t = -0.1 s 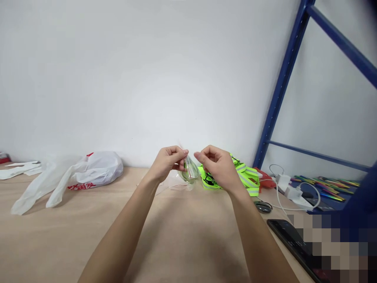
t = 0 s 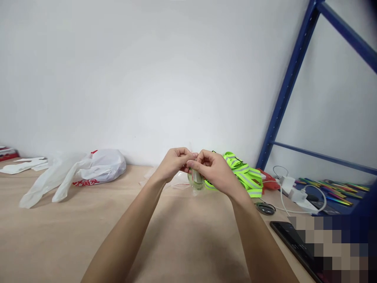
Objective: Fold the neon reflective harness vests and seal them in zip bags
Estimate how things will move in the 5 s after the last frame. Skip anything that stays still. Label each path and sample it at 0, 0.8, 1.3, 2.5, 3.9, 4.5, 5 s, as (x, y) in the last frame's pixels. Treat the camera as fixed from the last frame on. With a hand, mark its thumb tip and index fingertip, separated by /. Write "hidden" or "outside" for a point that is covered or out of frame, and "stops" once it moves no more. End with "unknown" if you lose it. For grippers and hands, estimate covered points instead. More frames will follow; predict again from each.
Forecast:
neon reflective harness vest: (197, 178) (189, 183) (190, 182) (195, 183) (179, 184) (185, 165) (190, 151)
clear zip bag: (196, 175) (190, 180) (191, 177) (196, 177) (180, 180) (190, 174) (195, 151)
left hand: (200, 153)/(189, 161) (203, 157)/(191, 165) (199, 157)/(187, 164) (200, 157)/(190, 165) (187, 162)/(183, 168) (193, 158)/(187, 164) (181, 140)/(173, 123)
right hand: (188, 161)/(198, 166) (190, 163)/(189, 173) (193, 164)/(196, 172) (195, 160)/(200, 173) (188, 185)/(181, 179) (187, 166)/(181, 158) (197, 153)/(199, 147)

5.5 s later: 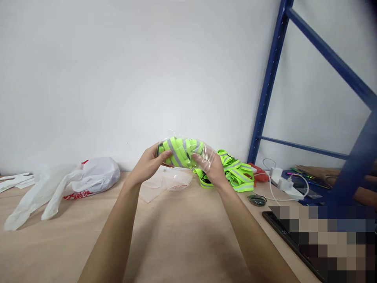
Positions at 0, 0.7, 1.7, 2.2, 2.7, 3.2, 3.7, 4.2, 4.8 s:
neon reflective harness vest: (181, 153) (185, 154) (189, 165) (210, 152) (195, 162) (191, 165) (187, 180) (189, 177) (196, 180)
clear zip bag: (185, 152) (176, 151) (173, 164) (150, 181) (142, 186) stops
left hand: (174, 150)/(175, 149) (159, 141)/(160, 147) (161, 151)/(159, 155) (146, 163)/(143, 166) (178, 159)/(178, 149) (195, 165)/(192, 156) (194, 161)/(188, 154) (192, 159)/(194, 168) (198, 162)/(194, 166)
right hand: (191, 155)/(191, 147) (196, 153)/(196, 151) (200, 160)/(203, 163) (224, 146)/(224, 146) (205, 148)/(205, 147) (205, 146)/(199, 150) (195, 155)/(193, 151) (198, 152)/(198, 145) (199, 151)/(197, 147)

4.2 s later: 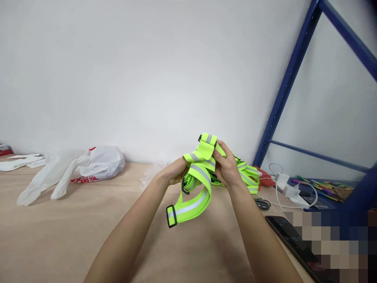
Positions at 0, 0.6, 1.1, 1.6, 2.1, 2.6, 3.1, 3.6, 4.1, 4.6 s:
neon reflective harness vest: (197, 173) (205, 176) (182, 180) (176, 179) (155, 207) (156, 256) (157, 252) (158, 248) (175, 233) (187, 221)
left hand: (202, 155)/(202, 165) (209, 158)/(203, 162) (185, 138)/(176, 149) (168, 119)/(164, 136) (154, 156)/(148, 161) (77, 163)/(114, 155) (180, 168)/(179, 169) (189, 175)/(184, 175) (188, 172)/(184, 169) (191, 164)/(180, 172)
right hand: (210, 148)/(209, 142) (211, 148)/(208, 144) (206, 148)/(203, 148) (192, 157)/(199, 169) (179, 206)/(182, 205) (171, 207)/(181, 213) unknown

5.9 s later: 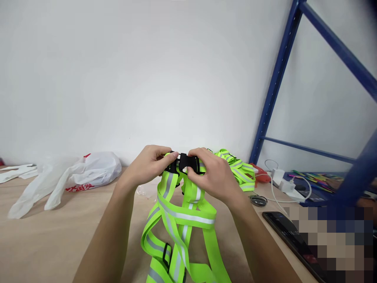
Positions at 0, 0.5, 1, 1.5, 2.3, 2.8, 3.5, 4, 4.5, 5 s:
neon reflective harness vest: (181, 220) (184, 221) (190, 219) (193, 222) (210, 213) (226, 210) (166, 190) (175, 196) (214, 145) (219, 165)
left hand: (179, 154)/(164, 166) (181, 155)/(163, 166) (167, 136)/(166, 149) (194, 147)/(188, 161) (228, 192)/(226, 175) (247, 218)/(244, 201) (175, 182)/(179, 178) (190, 173)/(191, 161) (170, 149)/(173, 149) (189, 218)/(184, 224)
right hand: (191, 166)/(187, 159) (197, 168)/(192, 159) (208, 155)/(206, 149) (194, 170)/(191, 165) (221, 140)/(220, 135) (250, 133)/(254, 127) (186, 180)/(192, 133) (170, 188)/(166, 170) (211, 145)/(222, 131) (194, 204)/(193, 205)

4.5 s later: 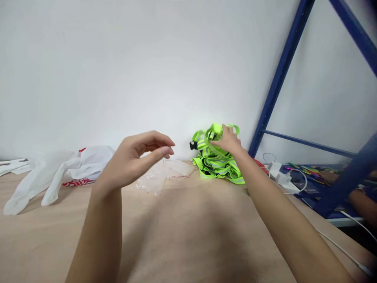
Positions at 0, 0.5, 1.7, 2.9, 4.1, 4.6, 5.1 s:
neon reflective harness vest: (214, 138) (218, 160) stops
left hand: (171, 146)/(174, 146) (189, 211)/(184, 216) (184, 209)/(186, 209) (187, 204)/(187, 191) (187, 205)/(188, 191) (187, 205)/(188, 191) (181, 190)/(185, 193)
right hand: (211, 139)/(222, 125) (193, 197)/(193, 198) (192, 205)/(196, 211) (188, 203)/(185, 191) (188, 203)/(185, 191) (188, 203)/(185, 192) (188, 205)/(181, 186)

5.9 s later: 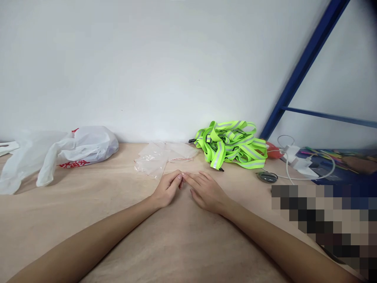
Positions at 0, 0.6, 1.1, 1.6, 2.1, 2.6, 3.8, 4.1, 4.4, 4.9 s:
left hand: (183, 174)/(180, 187) (188, 178)/(189, 184) (189, 179)/(185, 173) (187, 177)/(183, 173) (187, 177)/(182, 173) (186, 175)/(180, 171) (193, 205)/(204, 198) (195, 203)/(198, 202) (193, 202)/(191, 203) (196, 202)/(189, 203)
right hand: (193, 189)/(180, 175) (194, 187)/(185, 181) (195, 182)/(194, 184) (207, 164)/(210, 175) (205, 166)/(208, 176) (202, 169)/(206, 178) (198, 177)/(197, 179) (197, 181)/(198, 187) (196, 182)/(201, 190) (197, 179)/(201, 183)

